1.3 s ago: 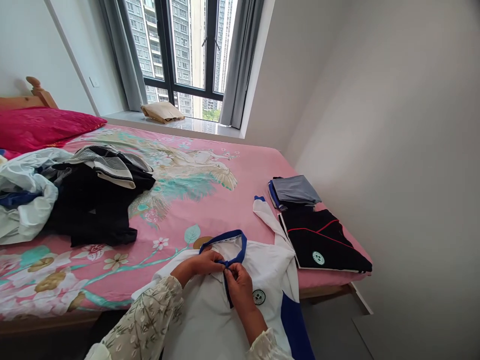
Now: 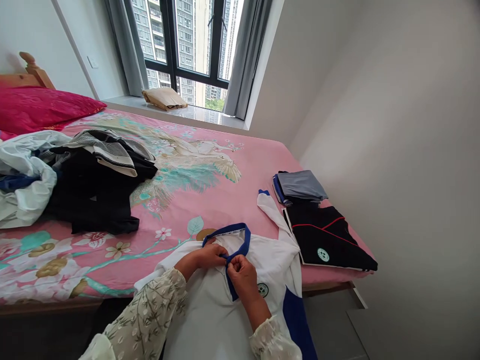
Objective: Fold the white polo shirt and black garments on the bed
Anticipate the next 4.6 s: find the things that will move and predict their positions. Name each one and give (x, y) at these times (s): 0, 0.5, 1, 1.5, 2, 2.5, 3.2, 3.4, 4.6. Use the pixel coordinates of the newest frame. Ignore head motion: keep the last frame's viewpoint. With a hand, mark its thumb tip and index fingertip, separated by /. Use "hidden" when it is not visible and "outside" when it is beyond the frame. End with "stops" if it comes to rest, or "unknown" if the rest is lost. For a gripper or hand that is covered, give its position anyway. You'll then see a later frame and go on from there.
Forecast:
left hand: (225, 262)/(223, 266) (225, 261)/(224, 265) (227, 257)/(224, 264) (230, 258)/(224, 262) (227, 258)/(223, 262) (227, 259)/(222, 262) (227, 258)/(226, 263) (227, 259)/(225, 262) (200, 237)/(214, 237)
right hand: (232, 264)/(231, 266) (233, 264)/(232, 265) (231, 263)/(231, 265) (237, 262)/(236, 267) (236, 265)/(235, 267) (235, 266)/(234, 268) (235, 265)/(234, 264) (235, 265)/(234, 265) (252, 236)/(245, 231)

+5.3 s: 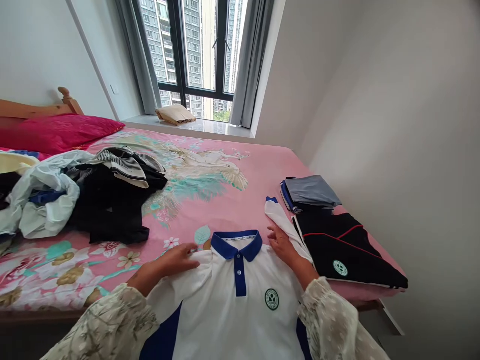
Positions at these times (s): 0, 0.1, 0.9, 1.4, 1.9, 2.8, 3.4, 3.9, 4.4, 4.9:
white polo shirt with blue collar: (234, 307) (233, 307) (228, 305) (228, 298) (230, 296) (232, 287) (233, 276) (235, 275) (235, 270) (235, 266)
left hand: (198, 262)/(201, 247) (190, 259)/(187, 261) (174, 252)/(177, 246) (185, 248)/(182, 245) (189, 245)/(183, 245) (208, 234)/(207, 235) (220, 221)/(220, 229) (218, 222)/(220, 226) (217, 223)/(219, 223) (214, 221)/(215, 222)
right hand: (273, 240)/(267, 230) (284, 249)/(279, 246) (276, 247)/(274, 246) (273, 244)/(272, 243) (271, 239)/(269, 239) (263, 236)/(264, 235) (261, 234)/(258, 228) (263, 235)/(262, 234) (257, 228)/(258, 231) (259, 220)/(260, 223)

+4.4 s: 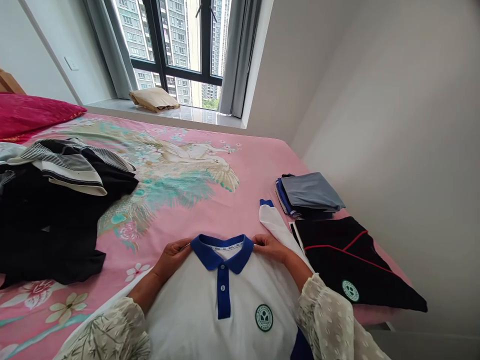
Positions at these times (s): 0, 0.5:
right hand: (250, 247)/(251, 248) (253, 237)/(253, 238)

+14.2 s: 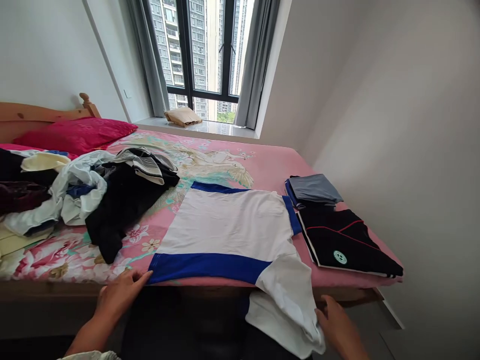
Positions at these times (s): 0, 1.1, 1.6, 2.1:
left hand: (150, 269)/(140, 279) (157, 286)/(164, 274) (189, 255)/(185, 238) (244, 237)/(246, 233)
right hand: (318, 302)/(317, 299) (261, 284)/(250, 280) (251, 256)/(251, 245) (299, 222)/(297, 223)

